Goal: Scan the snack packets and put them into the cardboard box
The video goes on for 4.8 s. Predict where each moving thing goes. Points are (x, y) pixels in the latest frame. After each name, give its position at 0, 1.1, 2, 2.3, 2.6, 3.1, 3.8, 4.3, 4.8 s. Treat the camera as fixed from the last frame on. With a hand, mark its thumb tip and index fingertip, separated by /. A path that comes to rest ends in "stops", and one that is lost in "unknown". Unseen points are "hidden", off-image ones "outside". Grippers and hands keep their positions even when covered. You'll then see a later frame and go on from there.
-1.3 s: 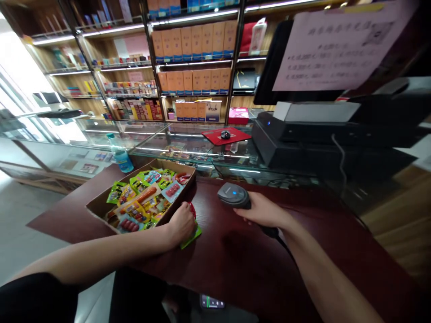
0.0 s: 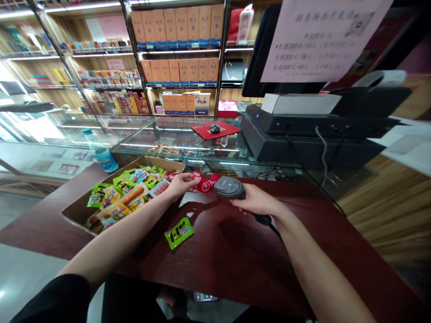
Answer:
gray handheld barcode scanner: (230, 188) (225, 190) (232, 185) (232, 186) (230, 188) (226, 191) (227, 190) (216, 197) (179, 225)
red snack packet: (204, 184) (138, 174) stops
green snack packet: (179, 232) (179, 232) (183, 232) (198, 217) (205, 199) (206, 183) (206, 182) (145, 167) (120, 183)
left hand: (203, 180)/(199, 180) (136, 161)/(135, 162) (194, 234)/(187, 217) (200, 224)/(201, 208) (203, 204)/(200, 193) (204, 181)/(200, 181) (203, 179)/(200, 180) (140, 160)/(137, 161) (182, 270)/(186, 251)
right hand: (232, 202)/(228, 195) (224, 205)/(225, 201) (234, 201)/(231, 195) (236, 202)/(232, 195) (233, 203)/(230, 197) (230, 205)/(226, 199) (230, 205)/(225, 198) (217, 211)/(216, 204) (178, 241)/(179, 222)

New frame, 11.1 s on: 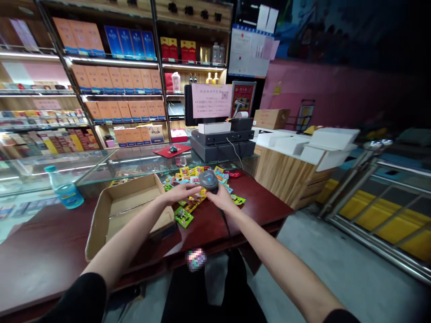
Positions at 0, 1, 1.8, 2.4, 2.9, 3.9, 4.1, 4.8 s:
gray handheld barcode scanner: (208, 180) (191, 181) (189, 181) (186, 181) (186, 181) (202, 182) (200, 182) (198, 181)
blue snack packet: hidden (175, 187) (174, 184) (165, 186) (165, 185) (118, 224) stops
left hand: (201, 189)/(203, 190) (174, 185)/(171, 186) (172, 187)/(170, 186) (165, 186)/(162, 186) (165, 186)/(160, 185) (181, 189)/(183, 189) (179, 180)/(179, 180) (181, 178)/(177, 178)
right hand: (205, 192)/(206, 186) (188, 190)/(191, 193) (185, 190)/(189, 192) (182, 190)/(185, 193) (182, 190)/(184, 191) (197, 190)/(200, 192) (195, 190)/(198, 192) (193, 190)/(198, 189)

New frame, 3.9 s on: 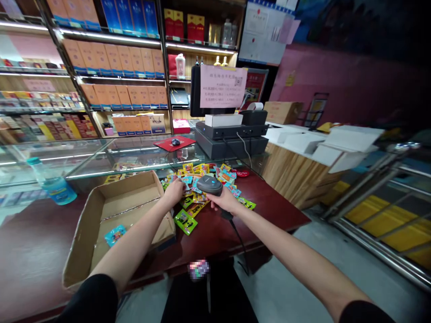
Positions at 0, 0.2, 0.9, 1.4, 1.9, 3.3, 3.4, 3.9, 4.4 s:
gray handheld barcode scanner: (209, 186) (208, 186) (205, 185) (204, 185) (205, 184) (212, 186) (210, 186) (194, 189) (189, 172)
blue packet of mini sausages: (187, 182) (185, 181) (185, 182) (185, 183) (185, 183) (125, 212) stops
green snack packet: (186, 222) (186, 222) (186, 222) (186, 222) (186, 222) (186, 222) (187, 222) (185, 223) (176, 192)
left hand: (184, 191)/(186, 190) (182, 181)/(182, 180) (184, 180)/(181, 178) (188, 185)/(183, 181) (185, 186)/(183, 181) (185, 218)/(183, 206) (182, 222)/(179, 209) (176, 232)/(175, 212) (176, 190)/(172, 190)
right hand: (204, 196)/(207, 198) (202, 196)/(205, 197) (199, 196)/(204, 194) (199, 195)/(204, 196) (199, 195)/(206, 197) (206, 197)/(210, 199) (204, 198)/(208, 200) (191, 200)/(192, 198) (189, 181)/(184, 176)

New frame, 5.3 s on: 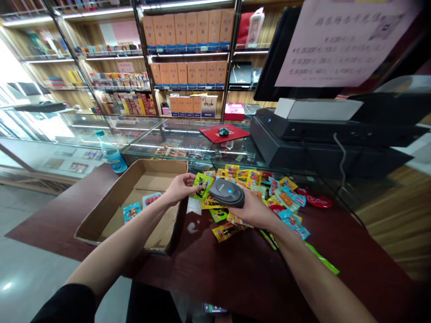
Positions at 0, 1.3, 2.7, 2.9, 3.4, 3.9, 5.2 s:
gray handheld barcode scanner: (227, 193) (262, 178) (218, 205) (218, 205) (219, 205) (235, 192) (243, 195)
green snack packet: (203, 186) (152, 207) stops
yellow packet of mini sausages: hidden hidden (182, 188) (183, 189) (170, 186) (166, 202) (166, 202)
left hand: (205, 189)/(201, 182) (242, 199)/(238, 194) (182, 191)/(176, 186) (181, 192)/(176, 187) (169, 188)/(163, 184) (159, 182)/(154, 181) (212, 189)/(207, 184)
right hand: (226, 207)/(221, 195) (258, 193)/(254, 184) (218, 221)/(213, 208) (219, 220)/(213, 206) (220, 221)/(213, 204) (232, 208)/(226, 189) (244, 212)/(234, 194)

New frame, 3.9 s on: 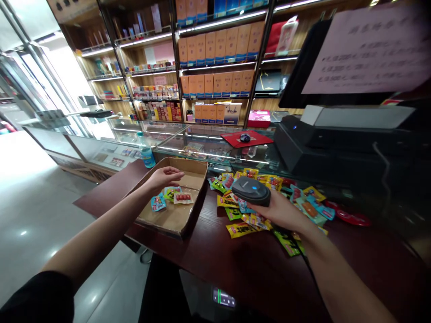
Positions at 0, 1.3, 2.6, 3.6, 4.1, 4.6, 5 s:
gray handheld barcode scanner: (251, 190) (258, 194) (234, 200) (283, 183) (282, 185) (251, 192) (247, 195)
blue snack packet: hidden (226, 181) (181, 186) (142, 204) stops
left hand: (184, 174)/(179, 174) (229, 188)/(225, 183) (181, 181)/(177, 180) (270, 207)/(267, 200) (276, 234)/(278, 211) unknown
right hand: (247, 204)/(242, 187) (258, 209)/(250, 192) (233, 215)/(226, 202) (280, 197)/(275, 187) (281, 200)/(275, 188) (251, 206)/(245, 195) (248, 208)/(243, 198)

